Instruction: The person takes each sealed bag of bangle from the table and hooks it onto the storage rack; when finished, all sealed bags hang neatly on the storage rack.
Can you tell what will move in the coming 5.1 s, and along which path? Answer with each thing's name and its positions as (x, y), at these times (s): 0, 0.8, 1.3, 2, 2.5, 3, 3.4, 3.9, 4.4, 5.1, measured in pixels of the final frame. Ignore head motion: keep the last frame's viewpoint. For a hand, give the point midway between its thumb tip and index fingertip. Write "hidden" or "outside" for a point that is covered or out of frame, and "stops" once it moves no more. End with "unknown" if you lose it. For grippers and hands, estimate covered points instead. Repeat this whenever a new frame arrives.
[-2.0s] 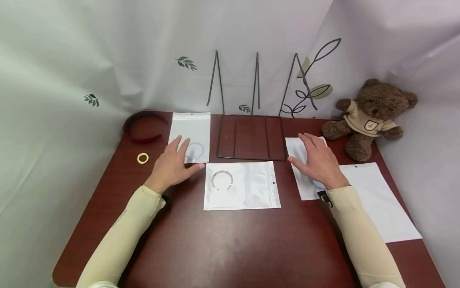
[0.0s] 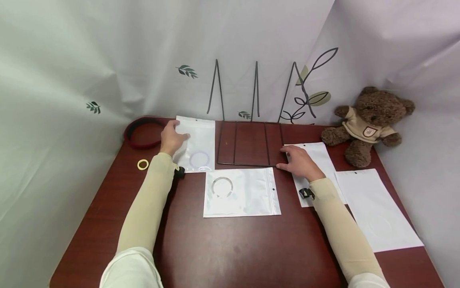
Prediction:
white sealed bag with lavender bangle: (195, 145) (195, 139) (193, 140) (193, 143) (198, 147) (207, 148) (207, 142) (209, 134) (213, 118) (214, 104)
left hand: (178, 128) (174, 116) (168, 110) (166, 118) (168, 120) (174, 123) (174, 116) (178, 109) (184, 94) (186, 80)

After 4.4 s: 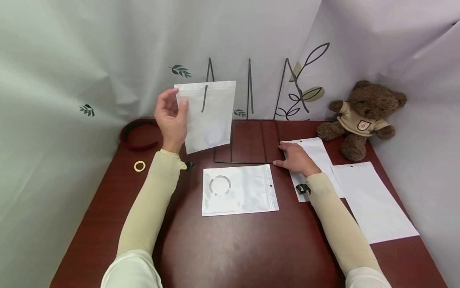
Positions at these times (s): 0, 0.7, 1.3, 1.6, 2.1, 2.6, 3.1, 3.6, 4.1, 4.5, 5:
white sealed bag with lavender bangle: (207, 117) (208, 102) stops
white sealed bag with brownish bangle: (239, 190) (239, 190) (239, 190) (239, 190) (239, 190) (239, 190) (240, 190) (240, 197) (242, 193) (251, 179) (251, 163)
left hand: (177, 93) (179, 79) (168, 84) (169, 103) (210, 136) (241, 165) (247, 174) (246, 181) (243, 172) (239, 156) (230, 146)

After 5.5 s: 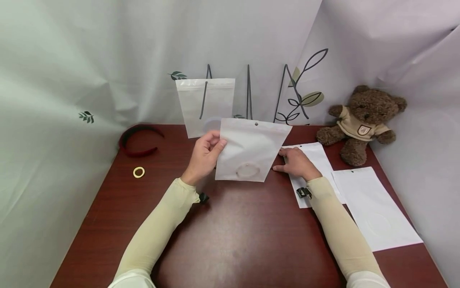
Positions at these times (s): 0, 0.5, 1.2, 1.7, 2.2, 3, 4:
white sealed bag with brownish bangle: (249, 150) (246, 147) (248, 133) (248, 123) (246, 112) stops
left hand: (223, 140) (219, 135) (222, 122) (223, 111) (222, 105) (223, 104) (213, 147)

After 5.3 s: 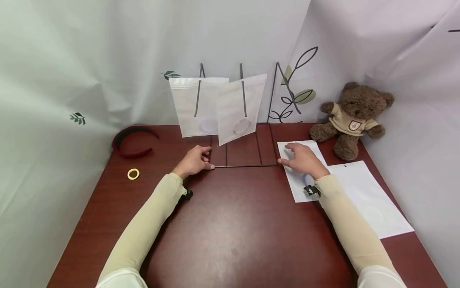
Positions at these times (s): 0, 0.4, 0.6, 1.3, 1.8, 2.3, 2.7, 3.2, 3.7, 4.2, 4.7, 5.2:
white sealed bag with blue bangle: (306, 171) (306, 171) (306, 172) (304, 175) (302, 178) (297, 172) (294, 168) (290, 163) (291, 148) (293, 143) (293, 138) (290, 129)
right hand: (281, 152) (300, 152) (303, 153) (296, 154) (296, 158) (300, 145) (302, 140) (306, 136) (312, 130) (318, 118) (317, 112) (310, 102)

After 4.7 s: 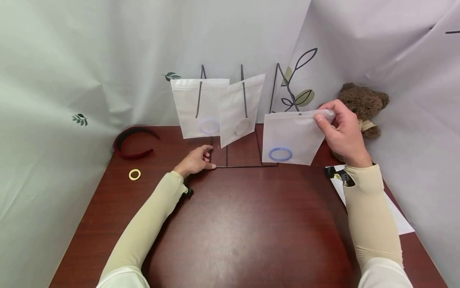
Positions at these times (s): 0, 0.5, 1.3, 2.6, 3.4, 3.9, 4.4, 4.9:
white sealed bag with blue bangle: (293, 138) (291, 129) (283, 110) (282, 105) stops
right hand: (317, 113) (310, 103) (300, 83) (310, 98) (332, 135) (346, 151) (357, 160) (354, 168)

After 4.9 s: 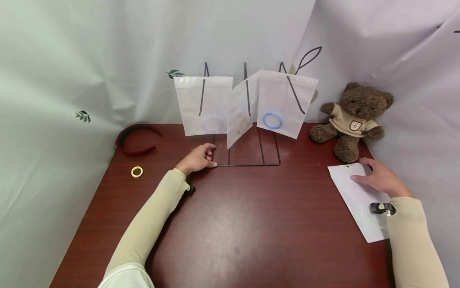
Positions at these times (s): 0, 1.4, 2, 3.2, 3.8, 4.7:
white sealed bag with white bangle: (369, 201) (336, 198) (315, 190) (289, 153) (256, 144) (247, 126)
right hand: (357, 168) (343, 170) (324, 162) (293, 138) (267, 122) (258, 101)

